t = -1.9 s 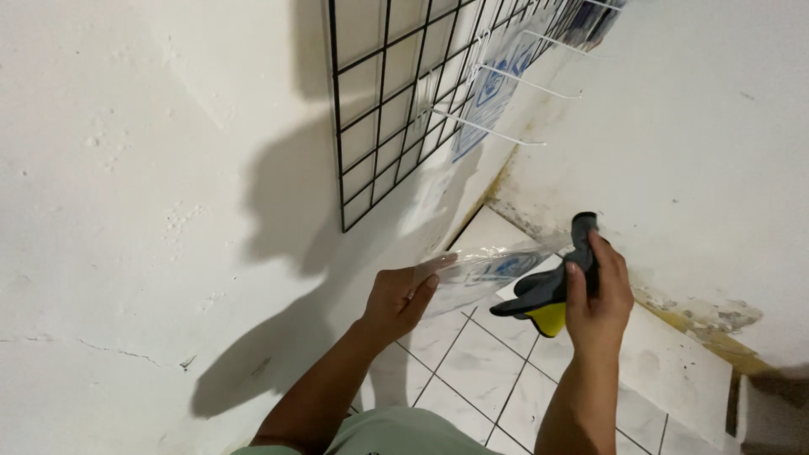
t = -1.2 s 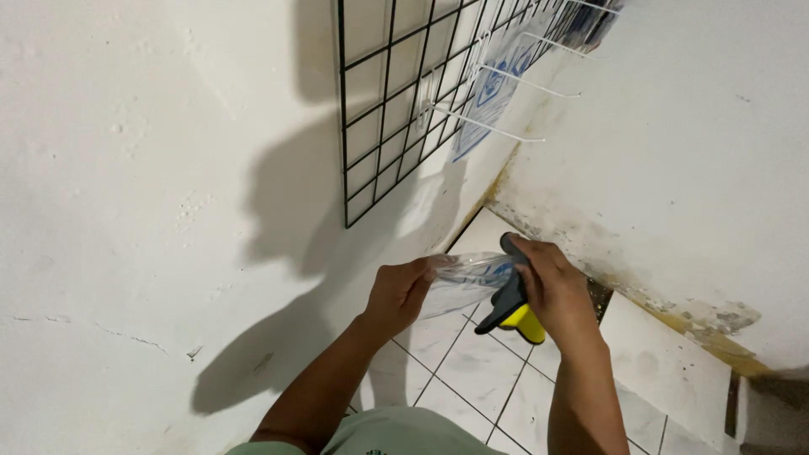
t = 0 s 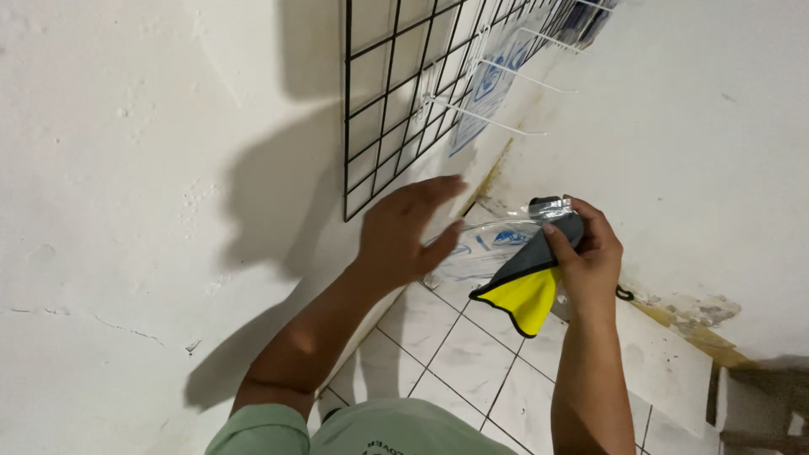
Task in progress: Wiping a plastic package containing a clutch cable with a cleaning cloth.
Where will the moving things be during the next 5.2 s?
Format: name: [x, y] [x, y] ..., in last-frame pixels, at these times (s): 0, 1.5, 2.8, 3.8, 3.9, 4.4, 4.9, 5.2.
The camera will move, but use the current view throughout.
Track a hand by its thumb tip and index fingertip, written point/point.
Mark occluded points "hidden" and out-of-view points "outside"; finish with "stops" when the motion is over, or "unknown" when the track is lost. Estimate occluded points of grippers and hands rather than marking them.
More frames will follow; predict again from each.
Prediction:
clear plastic clutch cable package with blue print: [493, 246] [474, 233] [490, 231] [487, 225] [489, 229] [493, 228] [494, 252] [491, 248]
grey and yellow cleaning cloth: [528, 272] [523, 311] [563, 287] [557, 257] [561, 259] [555, 266] [533, 277] [537, 283]
left hand: [463, 227]/[465, 185] [507, 177]/[505, 178] [470, 157]/[469, 156] [407, 179]/[407, 178] [409, 180]/[409, 181] [412, 180]/[411, 175] [503, 231]/[501, 228] [493, 220]/[495, 221]
right hand: [541, 231]/[564, 202] [535, 275]/[543, 251] [577, 254]/[588, 226] [592, 223]/[619, 193] [589, 220]/[612, 192] [575, 233]/[602, 195] [541, 241]/[551, 208] [548, 241]/[556, 209]

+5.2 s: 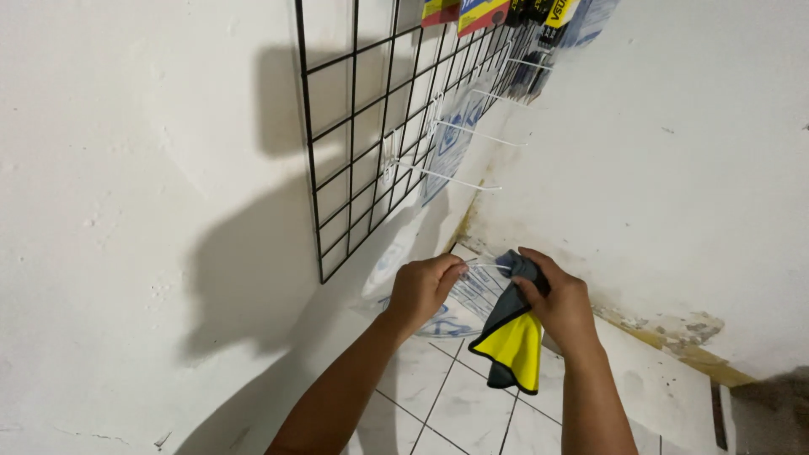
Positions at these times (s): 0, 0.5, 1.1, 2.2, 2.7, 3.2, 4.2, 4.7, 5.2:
clear plastic clutch cable package with blue print: [463, 297] [457, 289] [471, 283] [458, 267] [507, 350] [506, 292] [483, 281] [485, 265] [498, 264]
grey and yellow cleaning cloth: [512, 329] [529, 329] [555, 325] [505, 355] [489, 404] [526, 345] [573, 334] [482, 334] [460, 343]
left hand: [461, 271]/[464, 270] [428, 258]/[434, 262] [403, 258]/[414, 264] [378, 254]/[390, 259] [444, 315]/[447, 317] [402, 288]/[419, 276] [417, 323]/[417, 270] [427, 323]/[428, 264] [428, 327]/[430, 269]
right hand: [517, 285]/[520, 253] [535, 293]/[537, 265] [605, 291]/[610, 266] [529, 315]/[539, 293] [573, 347]/[525, 344] [562, 340]/[575, 313] [600, 345]/[632, 317] [504, 302]/[521, 291] [467, 291]/[463, 279]

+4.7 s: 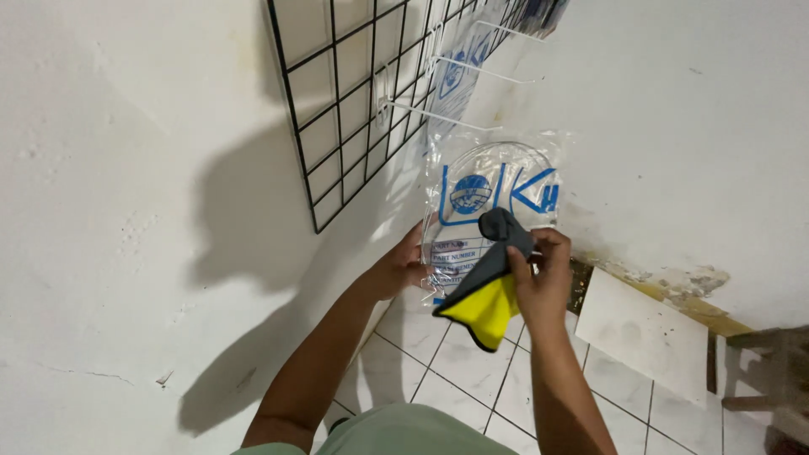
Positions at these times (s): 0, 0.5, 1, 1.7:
clear plastic clutch cable package with blue print: [493, 212] [507, 211] [508, 227] [481, 223]
grey and yellow cleaning cloth: [488, 281] [465, 288] [472, 257] [496, 257]
right hand: [511, 250]/[530, 238] [474, 237]/[470, 224] [483, 209]/[479, 192] [511, 212]/[514, 190]

